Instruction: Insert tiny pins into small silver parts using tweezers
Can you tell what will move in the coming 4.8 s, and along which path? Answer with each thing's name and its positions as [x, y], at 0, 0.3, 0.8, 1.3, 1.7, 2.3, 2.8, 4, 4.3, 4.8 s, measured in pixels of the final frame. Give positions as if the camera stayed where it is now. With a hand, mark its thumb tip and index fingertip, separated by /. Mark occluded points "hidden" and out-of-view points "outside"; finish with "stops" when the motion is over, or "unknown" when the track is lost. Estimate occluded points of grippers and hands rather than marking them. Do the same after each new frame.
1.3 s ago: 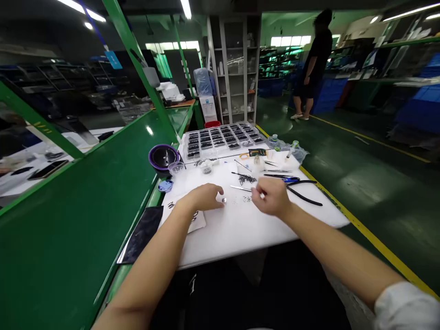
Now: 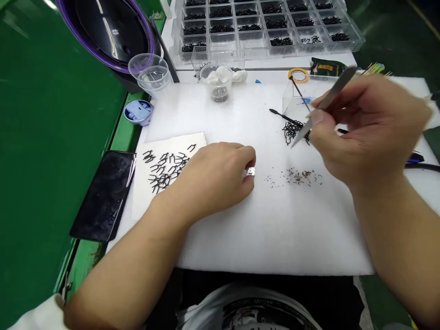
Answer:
silver metal tweezers: [323, 106] [259, 143] [274, 148] [282, 94] [303, 125] [313, 136] [312, 136] [310, 135] [309, 137] [310, 133]
left hand: [246, 173]/[246, 171] [248, 174]/[252, 166] stops
right hand: [317, 122]/[314, 113] [288, 151]/[284, 147] [269, 149]/[262, 147] [290, 132]/[290, 131] [286, 148]/[285, 144] [291, 162]/[284, 160] [288, 162]/[285, 160] stops

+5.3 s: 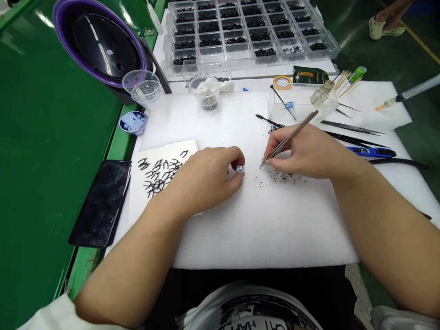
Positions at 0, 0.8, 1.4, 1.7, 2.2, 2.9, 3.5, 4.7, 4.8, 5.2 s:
silver metal tweezers: [289, 138] [289, 140] [289, 140] [291, 138] [295, 136] [292, 137] [292, 136] [294, 125] [291, 126] [294, 129]
right hand: [273, 163]/[267, 161] [274, 163]/[267, 162] [275, 165]/[267, 162] [276, 163]/[268, 161] [281, 162]/[274, 162] [279, 163]/[273, 163] [279, 161]/[272, 161] [274, 155]/[275, 159] [270, 156]/[271, 158] [265, 150]/[267, 152]

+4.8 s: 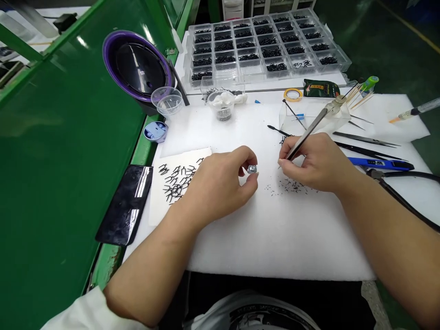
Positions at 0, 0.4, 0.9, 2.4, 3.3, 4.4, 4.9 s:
silver metal tweezers: [305, 137] [308, 140] [313, 152] [325, 144] [322, 145] [341, 159] [338, 135]
small silver part: [252, 169] [252, 173] [252, 173] [259, 181] [258, 180] [253, 182] [253, 182]
left hand: [252, 176]/[253, 169] [253, 179]/[253, 172] [252, 180]/[254, 172] [252, 185]/[258, 181] [253, 185]/[260, 180] [264, 170]/[260, 173] [254, 162]/[258, 159]
right hand: [284, 164]/[284, 167] [279, 159]/[280, 161] [284, 157]/[276, 152] [293, 170]/[283, 171] [290, 172]/[282, 172] [279, 176]/[274, 169] [283, 149]/[286, 149]

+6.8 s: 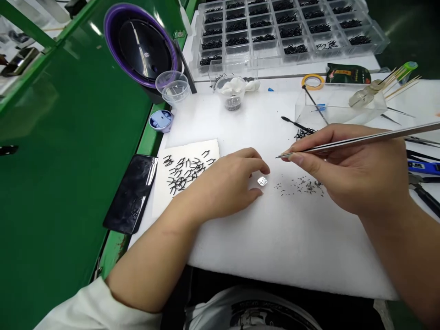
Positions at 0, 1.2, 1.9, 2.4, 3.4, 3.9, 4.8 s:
silver metal tweezers: [357, 141] [332, 165] [332, 164] [331, 175] [350, 137] [323, 154] [321, 153]
small silver part: [262, 182] [266, 168] [265, 168] [262, 161] [264, 163] [264, 165] [265, 167]
left hand: [257, 189]/[269, 176] [264, 175]/[268, 169] [264, 174]/[269, 169] [261, 168]/[269, 162] [266, 171]/[267, 161] [266, 171]/[267, 165] [268, 174]/[268, 170]
right hand: [289, 156]/[291, 150] [280, 174]/[283, 171] [283, 173]/[285, 172] [279, 174]/[276, 168] [292, 161]/[293, 156] [289, 171]/[286, 170] [289, 172]/[284, 170]

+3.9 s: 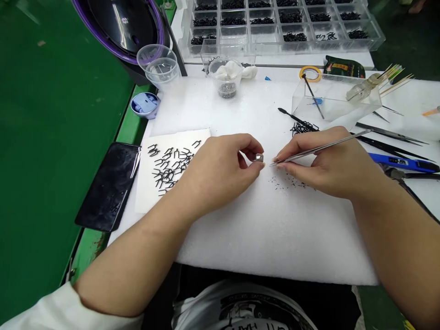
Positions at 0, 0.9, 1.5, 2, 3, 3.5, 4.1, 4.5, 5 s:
silver metal tweezers: [320, 148] [318, 147] [317, 148] [316, 148] [334, 155] [335, 155] [336, 156] [338, 156] [328, 179]

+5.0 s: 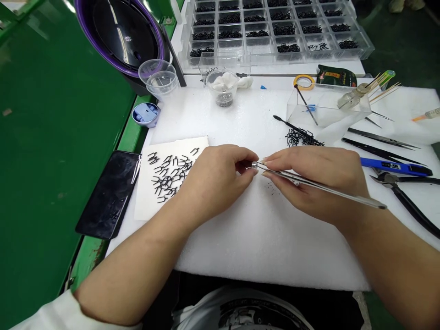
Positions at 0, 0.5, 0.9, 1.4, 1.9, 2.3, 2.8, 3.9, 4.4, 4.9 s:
silver metal tweezers: [320, 186] [327, 183] [357, 142] [319, 149] [317, 151] stops
left hand: [254, 170]/[258, 163] [259, 166]/[260, 158] [258, 168]/[263, 163] [263, 174]/[264, 167] [266, 176]/[264, 168] [267, 178]/[265, 170] stops
right hand: [271, 175]/[269, 174] [273, 173]/[276, 175] [289, 159]/[291, 156] [287, 173]/[283, 174] [287, 174]/[284, 174] [285, 173]/[282, 173] [284, 172]/[282, 173] [284, 172]/[282, 171] stops

